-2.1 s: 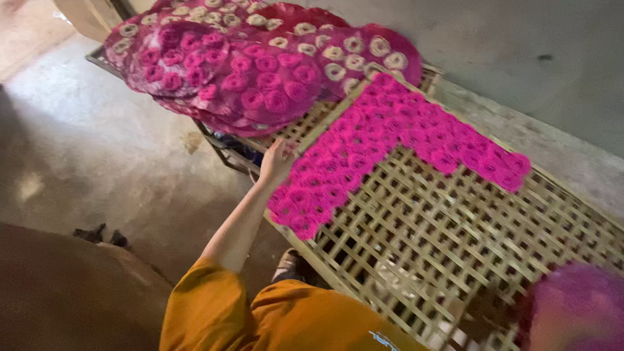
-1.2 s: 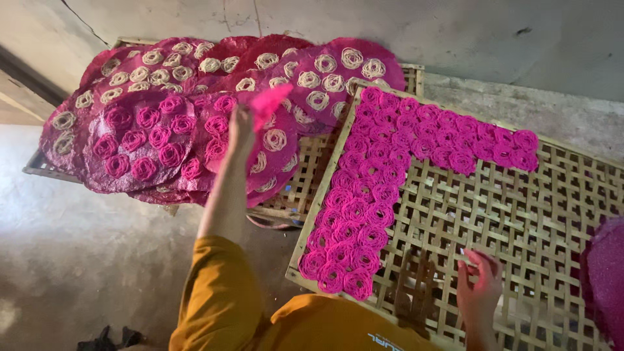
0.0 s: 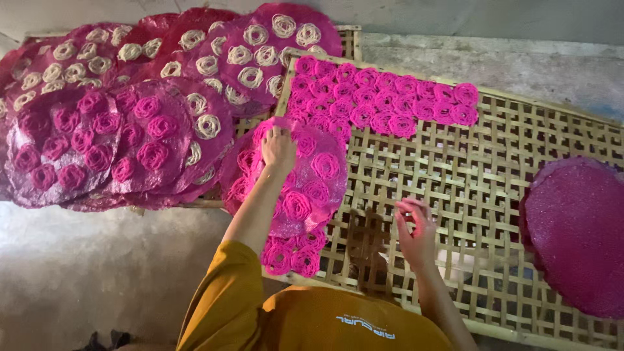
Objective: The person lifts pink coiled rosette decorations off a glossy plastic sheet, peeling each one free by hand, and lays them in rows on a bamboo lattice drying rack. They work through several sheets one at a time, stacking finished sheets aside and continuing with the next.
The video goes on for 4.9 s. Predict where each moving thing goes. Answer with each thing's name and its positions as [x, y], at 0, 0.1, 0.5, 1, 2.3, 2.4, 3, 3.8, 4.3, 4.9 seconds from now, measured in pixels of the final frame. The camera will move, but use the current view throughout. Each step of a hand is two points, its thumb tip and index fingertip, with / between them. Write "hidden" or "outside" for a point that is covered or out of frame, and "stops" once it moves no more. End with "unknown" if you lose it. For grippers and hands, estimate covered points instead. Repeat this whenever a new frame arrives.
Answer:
pink coiled rosette: [326, 166] [324, 166] [323, 167] [395, 142] [425, 131] stops
pink coiled rosette: [304, 146] [305, 146] [303, 146] hidden [446, 145] [451, 138] [447, 131] stops
pink coiled rosette: hidden hidden hidden hidden [264, 139] [264, 139] [263, 136] [228, 132] [352, 156] [474, 136]
left hand: [296, 143]/[288, 133] [296, 139]/[287, 129] [301, 137]/[296, 135] [336, 167]/[332, 152] [306, 155]/[293, 141] [281, 147]/[259, 131] [270, 144]/[260, 145] [217, 125]/[221, 119] [334, 137]/[345, 139] [310, 178]/[314, 173]
right hand: [398, 213]/[398, 205] [396, 211]/[395, 204] [351, 175]/[347, 171] [393, 138]/[391, 131] [450, 141]/[443, 135] [458, 129]/[454, 121] [442, 127]/[456, 116] [405, 162]/[406, 154] [362, 152]/[355, 150] [483, 124]/[482, 119]

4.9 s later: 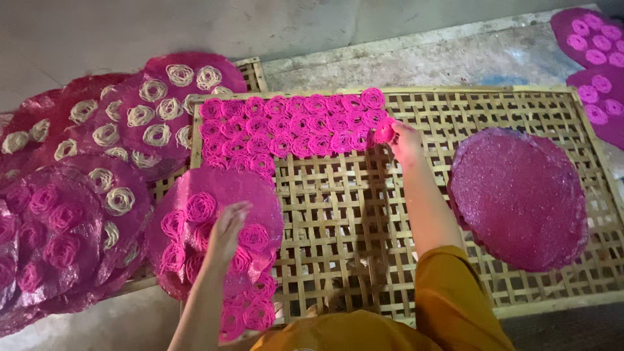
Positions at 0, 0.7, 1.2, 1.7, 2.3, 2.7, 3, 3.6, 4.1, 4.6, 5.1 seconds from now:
round glossy pink plastic sheet: [215, 232] [224, 220] [214, 216] [223, 212] [207, 219] [192, 221] [204, 219] [192, 203] [180, 187] [119, 217] [119, 217]
pink coiled rosette: [175, 223] [181, 214] [170, 209] [205, 196] [302, 165] [289, 159] [281, 162] stops
pink coiled rosette: [202, 207] [207, 198] [207, 193] [202, 194] [197, 194] [184, 197] [190, 196] [203, 193] [250, 160] [292, 174] [295, 175]
pink coiled rosette: [253, 237] [261, 227] [258, 218] [254, 221] [251, 224] [242, 223] [241, 218] hidden hidden [186, 196] [186, 196]
pink coiled rosette: [237, 259] [243, 248] [244, 240] [239, 244] [234, 248] [222, 249] [226, 246] hidden hidden [170, 228] [170, 228]
pink coiled rosette: [204, 236] [215, 225] [214, 221] [210, 222] [207, 222] [196, 224] [200, 220] hidden hidden [131, 218] [131, 218]
pink coiled rosette: [198, 266] [210, 258] [207, 253] [200, 255] [193, 257] [183, 258] [189, 256] hidden hidden [108, 263] [108, 263]
pink coiled rosette: [174, 257] [180, 243] [174, 241] [168, 240] [162, 239] [151, 242] [163, 241] hidden hidden [98, 253] [98, 253]
left hand: [242, 214]/[247, 206] [166, 238]/[155, 232] [153, 221]/[145, 220] [183, 207]/[187, 195] [124, 219]/[139, 207] [105, 221]/[122, 210] [155, 209]/[152, 202] [163, 203]/[179, 191] [111, 202]/[126, 199] [81, 223]/[64, 219] [176, 195]/[171, 185]
right hand: [392, 117]/[390, 113] [366, 146]/[364, 137] [261, 195]/[256, 191] [222, 192]/[225, 186] [303, 154]/[305, 150] [297, 152]/[300, 139] [243, 194]/[240, 186] [209, 186]/[214, 179] [272, 149]/[269, 155] [298, 167]/[297, 160] [305, 172]/[309, 156]

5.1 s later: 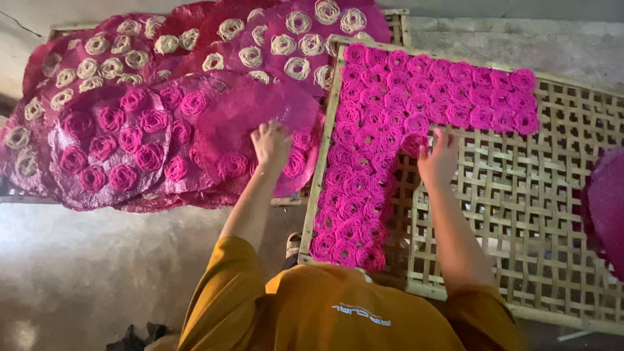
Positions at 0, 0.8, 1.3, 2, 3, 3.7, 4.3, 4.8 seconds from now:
round glossy pink plastic sheet: [258, 137] [258, 137] [258, 137] [258, 137] [258, 137] [258, 137] [258, 137] [279, 158]
pink coiled rosette: [301, 140] [355, 170] [404, 168] [411, 169] stops
pink coiled rosette: [293, 163] [293, 163] [293, 163] [350, 192] [409, 188] stops
pink coiled rosette: [272, 147] [272, 147] [272, 147] [272, 147] [272, 147] [356, 180] [407, 214] [405, 213]
pink coiled rosette: [274, 183] [274, 183] [274, 183] [274, 183] [274, 183] [274, 183] [274, 183] [299, 205]
pink coiled rosette: [232, 166] [232, 166] [232, 166] [232, 166] [232, 166] [232, 166] [232, 166] [262, 193]
left hand: [290, 136]/[287, 126] [353, 177]/[350, 151] [287, 166]/[289, 150] [325, 187]/[325, 177] [265, 148]/[257, 139] [318, 188]/[312, 174] [262, 182]/[255, 174] [300, 209]/[296, 194]
right hand: [421, 145]/[435, 129] [359, 160]/[353, 159] [409, 169]/[413, 159] [371, 183]/[364, 183] [414, 186]/[427, 175] [365, 179]/[360, 176] [408, 214]/[416, 203] [330, 212]/[322, 207]

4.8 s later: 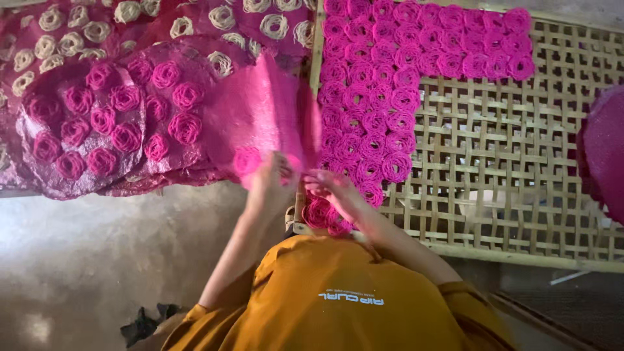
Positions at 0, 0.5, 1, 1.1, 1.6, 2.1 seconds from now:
round glossy pink plastic sheet: [261, 122] [273, 130] [261, 136] [270, 138] [319, 129] [297, 157]
pink coiled rosette: [287, 169] [402, 196] [401, 194] [400, 195] [397, 199] [394, 203]
pink coiled rosette: [247, 161] [260, 174] [253, 182] [275, 178] [357, 175] [396, 235]
left hand: [290, 176]/[284, 161] [243, 180]/[242, 183] [238, 178]/[238, 175] [261, 171]/[264, 172] [332, 176]/[335, 174] [258, 159]/[252, 152]
right hand: [322, 176]/[312, 172] [408, 190]/[403, 183] [389, 192]/[398, 175] [364, 186]/[368, 167] [369, 170]/[363, 165] [398, 233]/[392, 225]

